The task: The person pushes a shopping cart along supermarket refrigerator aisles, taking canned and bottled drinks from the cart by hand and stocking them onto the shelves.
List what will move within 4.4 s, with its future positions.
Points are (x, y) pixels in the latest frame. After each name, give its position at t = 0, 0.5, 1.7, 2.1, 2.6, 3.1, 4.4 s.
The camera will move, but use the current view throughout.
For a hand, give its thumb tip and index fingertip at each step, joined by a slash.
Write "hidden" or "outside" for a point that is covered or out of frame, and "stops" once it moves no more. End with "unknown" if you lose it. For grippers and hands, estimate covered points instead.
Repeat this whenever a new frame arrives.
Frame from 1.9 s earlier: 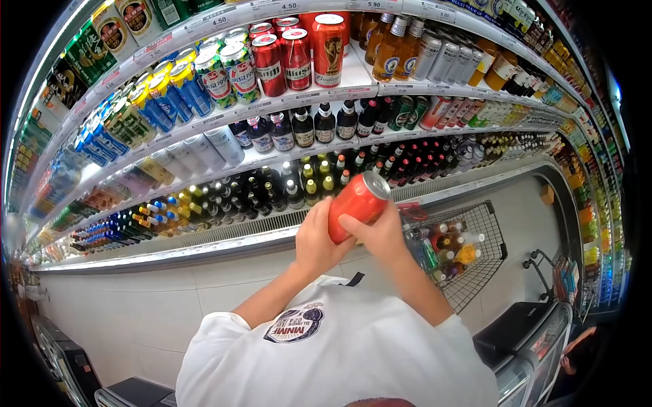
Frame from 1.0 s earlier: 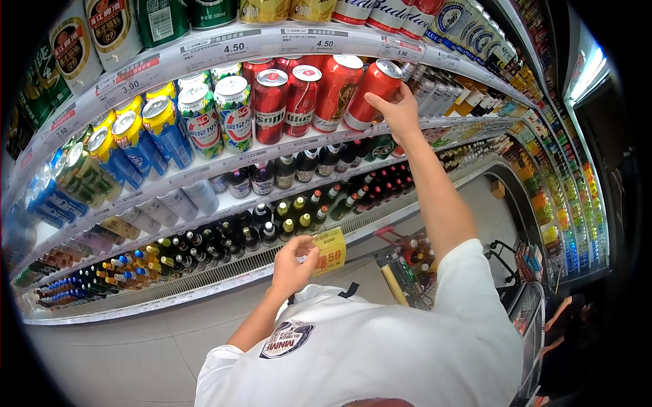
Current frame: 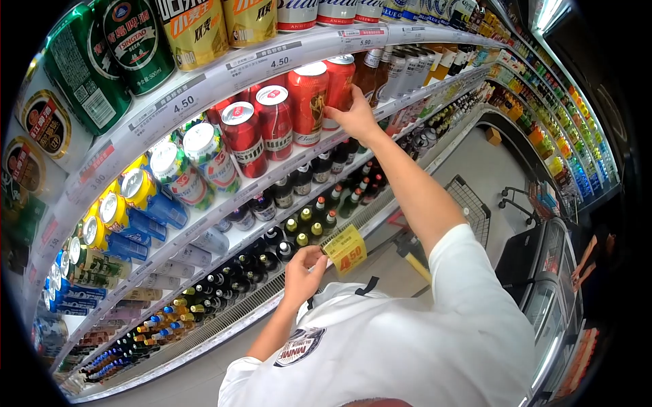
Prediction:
shopping cart with yellow handle: (451, 224) (451, 224) (470, 238) (487, 232) (505, 226) (510, 219) (506, 190)
left hand: (324, 258)/(318, 250) (324, 271)/(319, 262) (424, 268)/(423, 254) (434, 262)/(425, 256) (456, 249)/(441, 248) (468, 235)/(454, 234) (475, 206)/(463, 206)
right hand: (324, 109)/(342, 87) (340, 127)/(361, 110) (449, 285)/(447, 295) (453, 286)/(454, 294) (473, 276)/(474, 281) (500, 272)/(497, 279) (505, 246)/(502, 257)

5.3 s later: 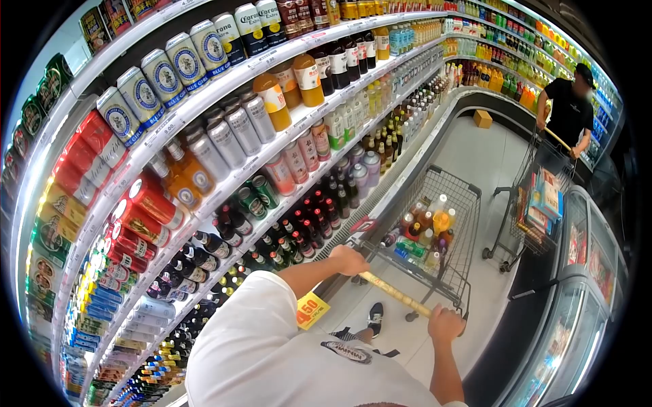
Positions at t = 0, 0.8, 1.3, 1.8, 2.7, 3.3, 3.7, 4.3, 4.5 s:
shopping cart with yellow handle: (426, 236) (419, 242) (420, 236) (420, 230) (415, 194) (416, 177) (421, 177) stops
left hand: (365, 266)/(355, 267) (339, 263)/(331, 265) (341, 262)/(333, 265) (343, 259)/(336, 263) (363, 237)/(357, 241) (378, 220)/(370, 225) (380, 216)/(374, 221) (384, 212)/(380, 216) (383, 205)/(377, 210)
right hand: (440, 307)/(442, 317) (414, 312)/(417, 323) (418, 309)/(421, 318) (423, 303)/(426, 312) (443, 270)/(446, 279) (453, 249)/(456, 260) (455, 245)/(457, 256) (473, 225)/(470, 237) (458, 204)/(459, 212)

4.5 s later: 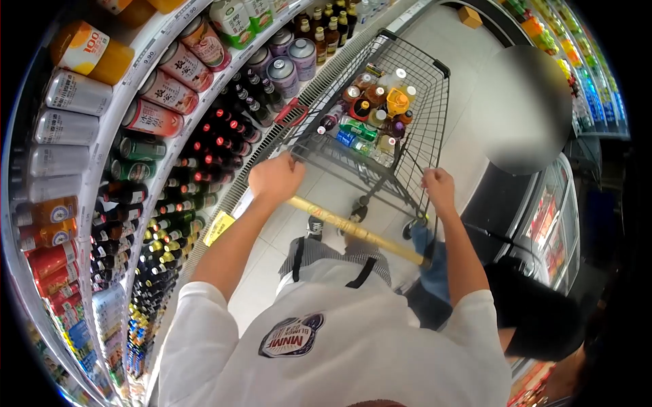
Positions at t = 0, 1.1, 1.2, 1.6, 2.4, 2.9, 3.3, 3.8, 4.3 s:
shopping cart with yellow handle: (372, 124) (370, 108) (373, 108) (376, 133) (288, 200) stops
green beer can: (359, 129) (359, 129) (368, 127) (413, 126) (345, 153) (272, 129) (201, 148) (147, 224) (134, 305)
left hand: (297, 167)/(288, 170) (297, 161)/(291, 164) (298, 160)/(292, 163) (302, 154)/(295, 159) (214, 241)/(278, 242) (169, 273)/(187, 233) (141, 312)/(126, 285) (123, 361)/(113, 339) outside/(131, 405)
right hand: (426, 168)/(424, 178) (368, 132)/(362, 115) (376, 133)/(377, 111) (411, 138)/(423, 117) (252, 176)/(230, 164) (127, 206)/(142, 212) (111, 286)/(119, 260) (246, 209)/(253, 204) (254, 233)/(259, 231)

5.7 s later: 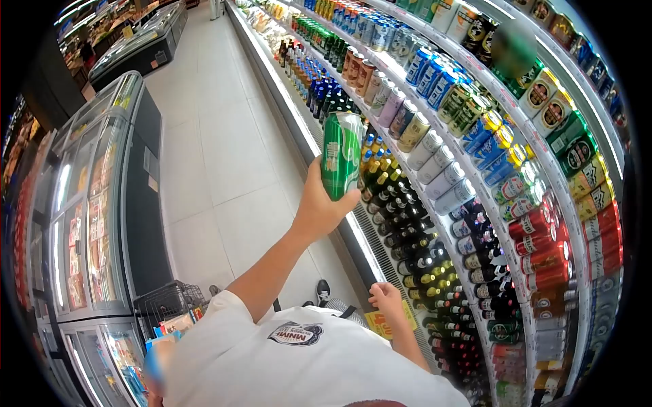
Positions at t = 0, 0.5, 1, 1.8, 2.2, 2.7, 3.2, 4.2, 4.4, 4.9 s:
green beer can: (341, 156) (352, 117) (311, 60) (278, 18) (273, 0) outside outside outside stops
left hand: (357, 192)/(334, 160) (363, 127)/(350, 107) (312, 65)/(302, 50) (276, 18)/(271, 11) (272, 0)/outside outside outside outside (277, 2)/(281, 0) (264, 36)/(269, 38)
right hand: (373, 285)/(373, 287) (361, 114)/(355, 110) (307, 54)/(307, 54) (272, 12)/(275, 14) outside outside outside outside outside (280, 17)/(285, 18)

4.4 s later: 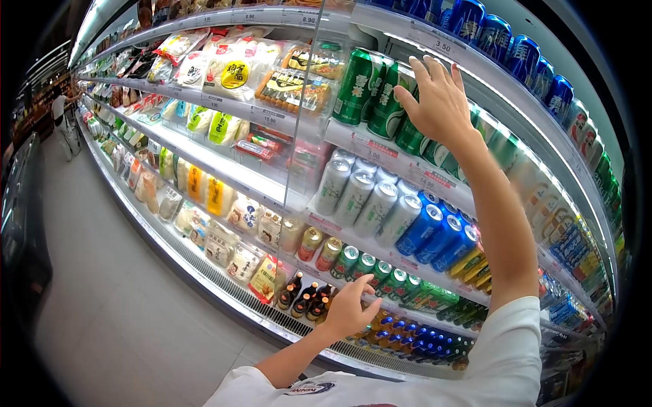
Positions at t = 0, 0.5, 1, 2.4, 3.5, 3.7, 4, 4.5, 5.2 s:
left hand: (379, 301)/(371, 276) (372, 378)/(364, 363) (374, 393)/(369, 396) (501, 379)/(500, 380) (561, 375)/(559, 377) (564, 381)/(563, 380) unknown
right hand: (402, 87)/(416, 60) (446, 353)/(449, 345) outside (542, 401)/(542, 401) unknown

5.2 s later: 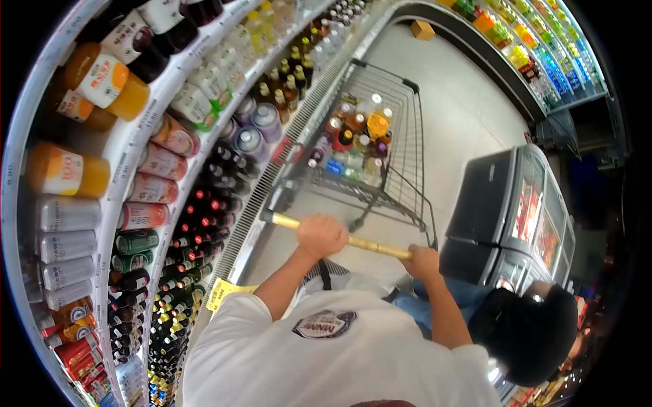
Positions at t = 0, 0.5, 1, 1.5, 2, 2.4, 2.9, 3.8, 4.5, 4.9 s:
shopping cart with yellow handle: (359, 151) (367, 140) (380, 137) (387, 135) (391, 140) (393, 133) (396, 123) (388, 113) (406, 123) (412, 164)
black and yellow can: hidden hidden hidden hidden hidden hidden (386, 75) (366, 84) (447, 110) (460, 222)
left hand: (343, 229)/(335, 232) (354, 211)/(345, 213) (369, 200)/(354, 190) (394, 209)/(380, 204) (391, 209)/(373, 211) (388, 179)/(385, 179) (369, 200)/(347, 204) (375, 199)/(365, 207) (382, 188)/(370, 190) (408, 237)/(396, 224)
right hand: (400, 258)/(411, 257) (409, 243)/(416, 241) (411, 233)/(417, 225) (413, 232)/(417, 222) (412, 229)/(412, 220) (458, 175)/(454, 177) (416, 94)/(415, 94) (371, 89)/(372, 90) (447, 127)/(434, 118) (453, 239)/(435, 214)

